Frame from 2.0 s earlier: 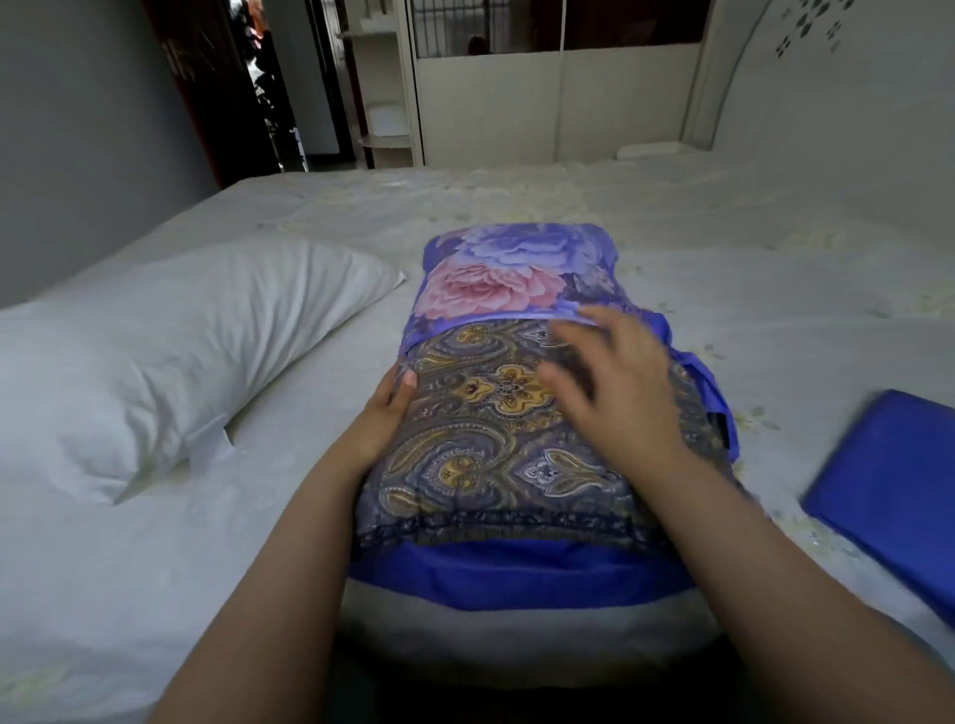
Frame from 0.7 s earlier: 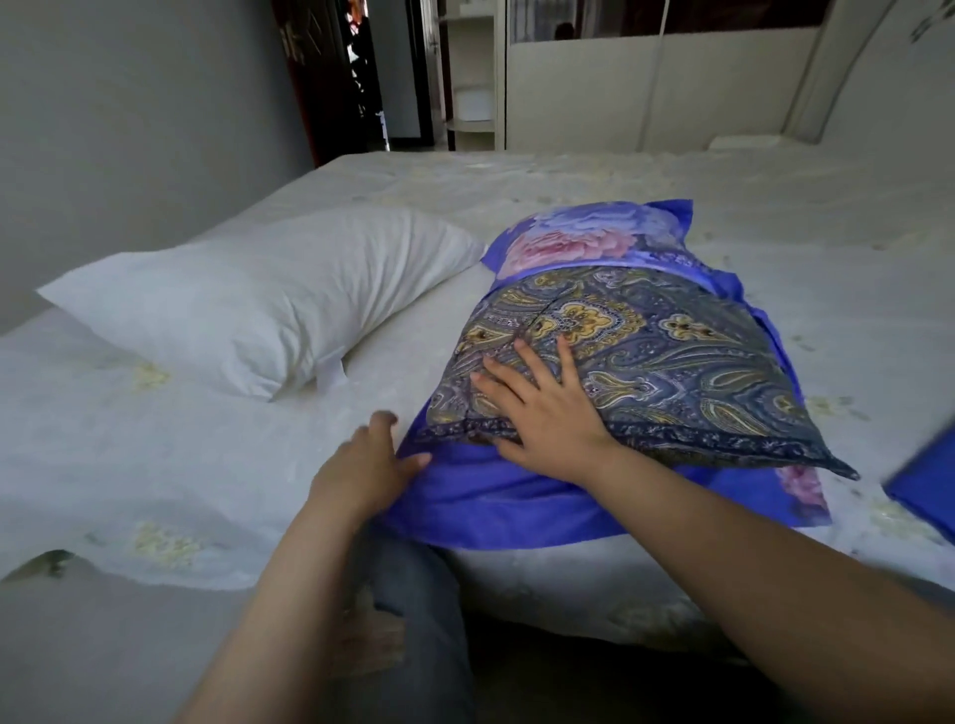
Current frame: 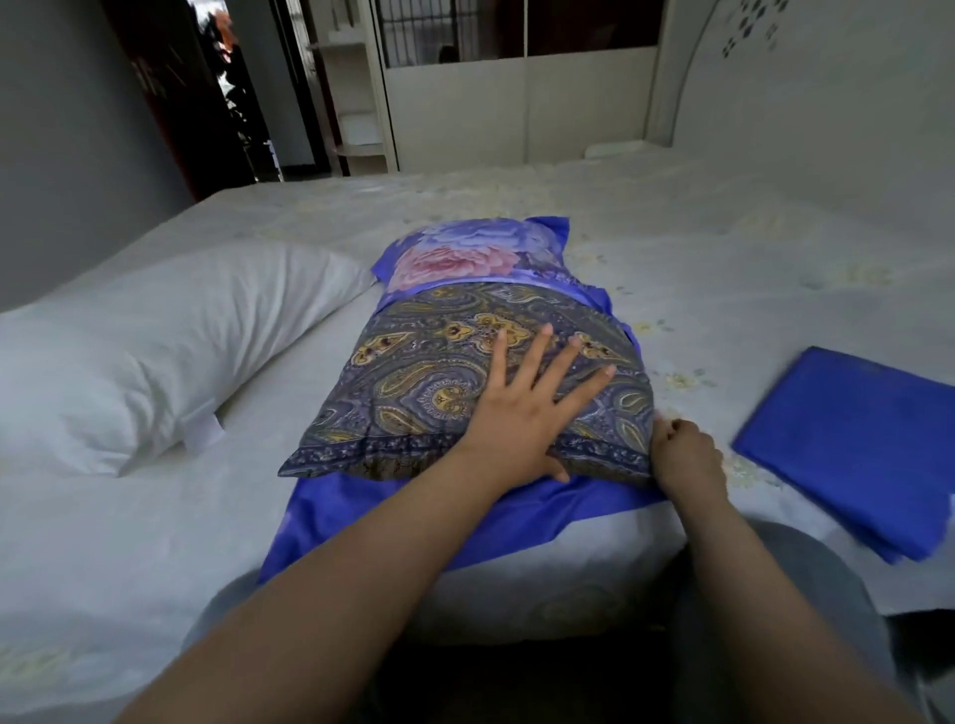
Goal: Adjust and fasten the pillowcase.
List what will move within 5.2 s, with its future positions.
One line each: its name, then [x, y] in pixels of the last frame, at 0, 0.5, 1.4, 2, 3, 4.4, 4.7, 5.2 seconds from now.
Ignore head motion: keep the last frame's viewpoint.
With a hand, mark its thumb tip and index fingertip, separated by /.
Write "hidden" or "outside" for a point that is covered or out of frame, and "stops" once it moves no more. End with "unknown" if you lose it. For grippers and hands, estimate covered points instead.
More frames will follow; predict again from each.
purple floral pillowcase: [485, 276] [513, 285] [476, 278] [469, 300] [494, 302] [510, 406] [469, 385] [474, 367]
dark paisley pillow: [485, 351] [478, 355] [490, 358] [497, 363] [504, 356] [485, 322] [491, 326] [531, 362]
left hand: [569, 476]/[602, 360] [535, 401]/[542, 323] [373, 391]/[368, 417] [378, 458]/[369, 360] [471, 322]/[464, 327] [483, 385]/[479, 380] [413, 343]/[409, 336] [445, 331]/[467, 312]
right hand: [657, 412]/[663, 442] [713, 479]/[710, 465] [364, 429]/[368, 340] [427, 422]/[437, 404] [476, 429]/[465, 315] [499, 310]/[471, 277] [496, 322]/[467, 303] [491, 363]/[474, 339]

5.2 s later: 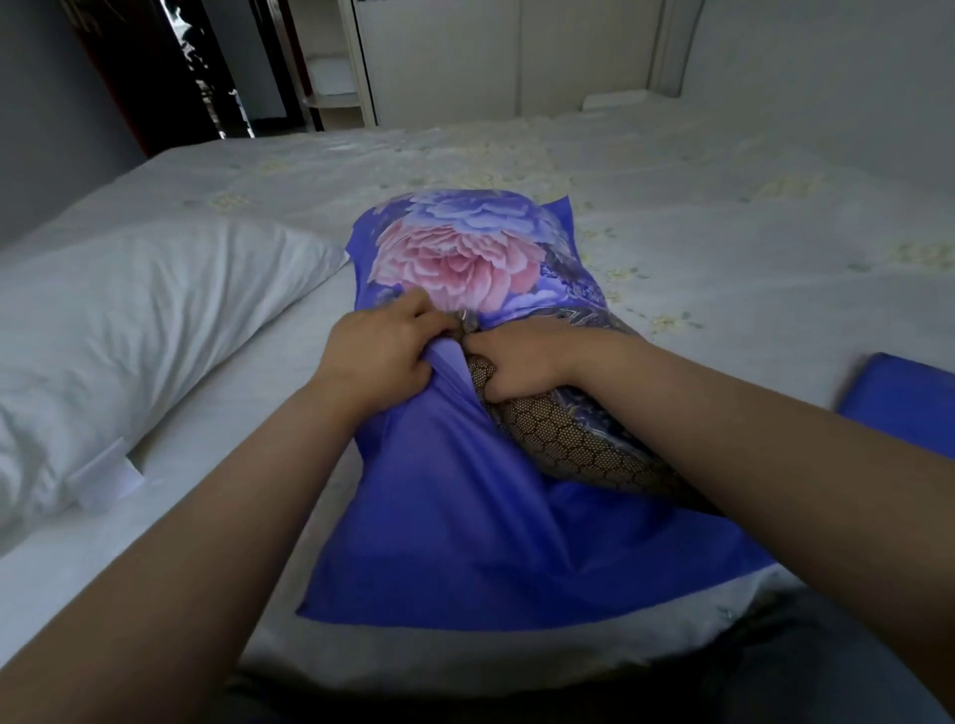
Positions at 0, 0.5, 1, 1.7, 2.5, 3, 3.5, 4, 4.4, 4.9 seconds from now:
purple floral pillowcase: [463, 396] [449, 424] [493, 513] [493, 429] [487, 374] [468, 388] [474, 385] [491, 382] [488, 379] [441, 394]
dark paisley pillow: [537, 388] [529, 370] [520, 352] [520, 303] [500, 305] [456, 323] [485, 315] [483, 312] [488, 320] [468, 344]
left hand: [423, 352]/[452, 321] [419, 394]/[408, 403] [482, 481]/[439, 325] [495, 277]/[468, 260] [506, 356]/[503, 333] [465, 411]/[423, 376] [460, 340]/[429, 370] [423, 342]/[391, 302] [395, 331]/[396, 354] [425, 361]/[465, 318]
right hand: [485, 392]/[462, 356] [528, 499]/[535, 373] [661, 398]/[622, 347] [593, 343]/[599, 332] [578, 306]/[529, 255] [551, 311]/[482, 311] [584, 344]/[532, 331] [573, 341]/[575, 313] [563, 333]/[577, 312] [492, 378]/[498, 326]

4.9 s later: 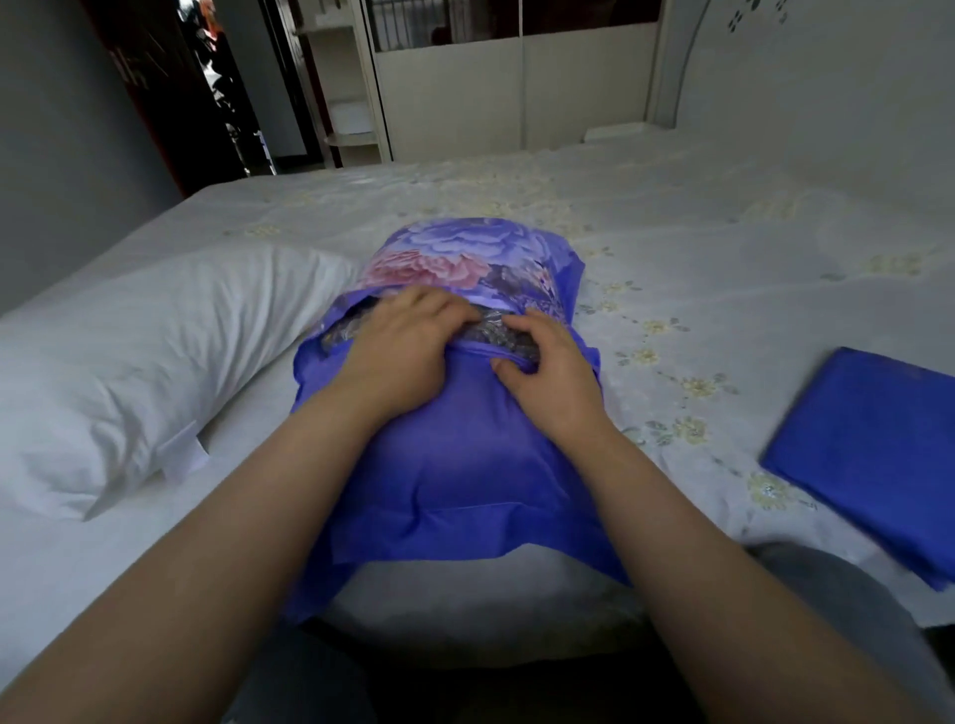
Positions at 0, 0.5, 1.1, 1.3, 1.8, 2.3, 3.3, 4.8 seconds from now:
purple floral pillowcase: [460, 373] [447, 370] [468, 375] [467, 375] [475, 373] [472, 371] [454, 370] [493, 358]
dark paisley pillow: [480, 333] [441, 336] [447, 358] [438, 359] [477, 343] [454, 334] [443, 329] [473, 316]
left hand: [447, 344]/[478, 313] [538, 389]/[538, 361] [533, 408]/[499, 401] [542, 422]/[513, 414] [466, 363]/[456, 359] [570, 475]/[542, 461] [466, 400]/[469, 427] [529, 361]/[482, 317]
right hand: [500, 361]/[505, 320] [553, 408]/[547, 383] [543, 420]/[569, 397] [532, 387]/[559, 363] [560, 421]/[581, 412] [604, 506]/[614, 514] [557, 517]/[533, 454] [633, 450]/[610, 451]

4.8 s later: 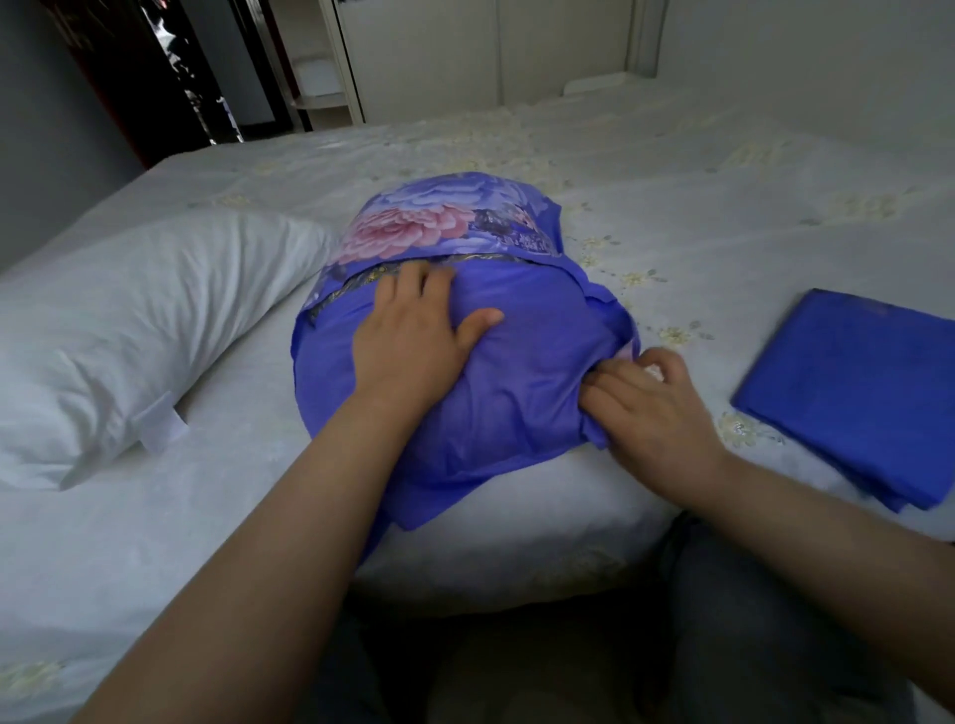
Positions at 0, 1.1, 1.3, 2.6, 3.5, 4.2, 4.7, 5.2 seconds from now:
purple floral pillowcase: [463, 306] [481, 325] [488, 325] [483, 315] [487, 311] [507, 328] [496, 326] [501, 322]
dark paisley pillow: [440, 263] [382, 283] [387, 287] [426, 267] [446, 271] [464, 297] [436, 292] [449, 289]
left hand: [499, 306]/[452, 266] [505, 279]/[476, 272] [504, 276]/[476, 263] [412, 418]/[391, 380] [468, 368]/[457, 368] [408, 311]/[402, 333] [477, 395]/[457, 400] [472, 376]/[478, 395]
right hand: [604, 388]/[582, 392] [613, 376]/[626, 420] [612, 372]/[644, 395] [466, 426]/[482, 422] [515, 369]/[528, 381] [519, 367]/[542, 404] [503, 366]/[522, 385] [526, 421]/[546, 406]

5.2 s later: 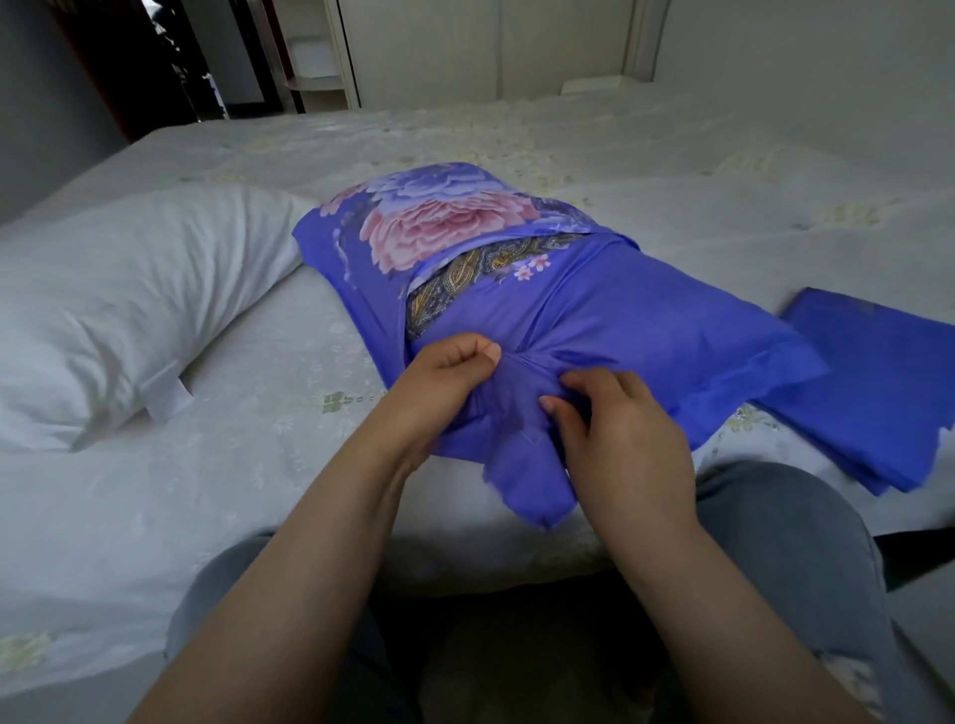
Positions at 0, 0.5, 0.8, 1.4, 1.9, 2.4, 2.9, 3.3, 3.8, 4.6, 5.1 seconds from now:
purple floral pillowcase: [530, 299] [521, 304] [520, 306] [514, 307] [454, 292] [441, 299] [443, 305] [434, 295] [442, 304] [460, 289] [471, 319]
dark paisley pillow: [480, 264] [462, 282] [466, 276] [463, 276] [403, 240] [384, 244] [330, 266] [356, 248] hidden hidden hidden
left hand: [497, 351]/[506, 368] [501, 377]/[494, 402] [508, 380]/[494, 384] [516, 466]/[495, 408] [355, 368]/[374, 340] [361, 411]/[351, 410] [341, 431]/[350, 432] [334, 472]/[325, 445] [344, 396]/[336, 418] [391, 338]/[411, 245] [412, 289]/[406, 261]
right hand: [550, 395]/[568, 381] [536, 401]/[555, 432] [528, 398]/[551, 413] [501, 323]/[515, 305] [421, 260]/[442, 258] [405, 261]/[451, 243] [343, 288]/[372, 266] [380, 236]/[414, 212] [411, 220]/[418, 204] [499, 248]/[508, 251] [438, 267]/[479, 252]

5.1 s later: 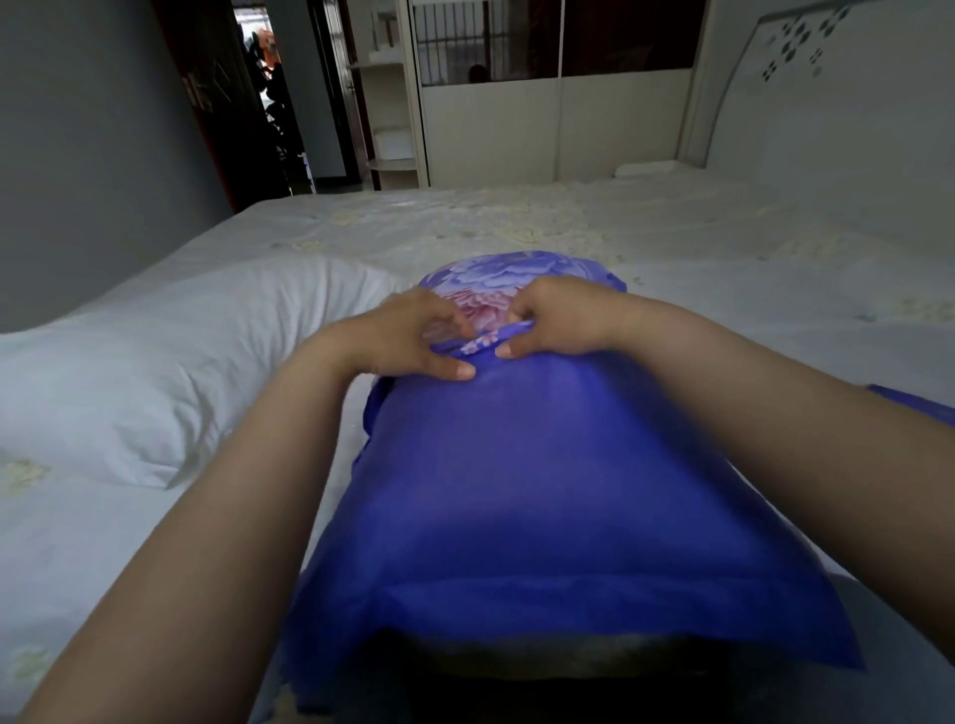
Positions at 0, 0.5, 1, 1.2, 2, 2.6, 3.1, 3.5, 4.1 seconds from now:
purple floral pillowcase: [525, 400] [546, 394] [533, 391] [527, 385] [517, 387] [516, 392] [517, 390] [516, 401] [521, 399]
left hand: [474, 370]/[470, 343] [474, 341]/[457, 329] [492, 351]/[503, 344] [458, 323]/[460, 324] [442, 325]/[445, 318] [439, 339]/[441, 331] [439, 355]/[442, 351] [417, 351]/[421, 344] [399, 359]/[403, 349]
right hand: [498, 351]/[536, 340] [588, 361]/[590, 348] [592, 331]/[589, 332] [590, 325]/[587, 325] [569, 330]/[562, 324] [577, 338]/[579, 333] [566, 319]/[560, 322] [589, 339]/[586, 326] [609, 362]/[612, 369]

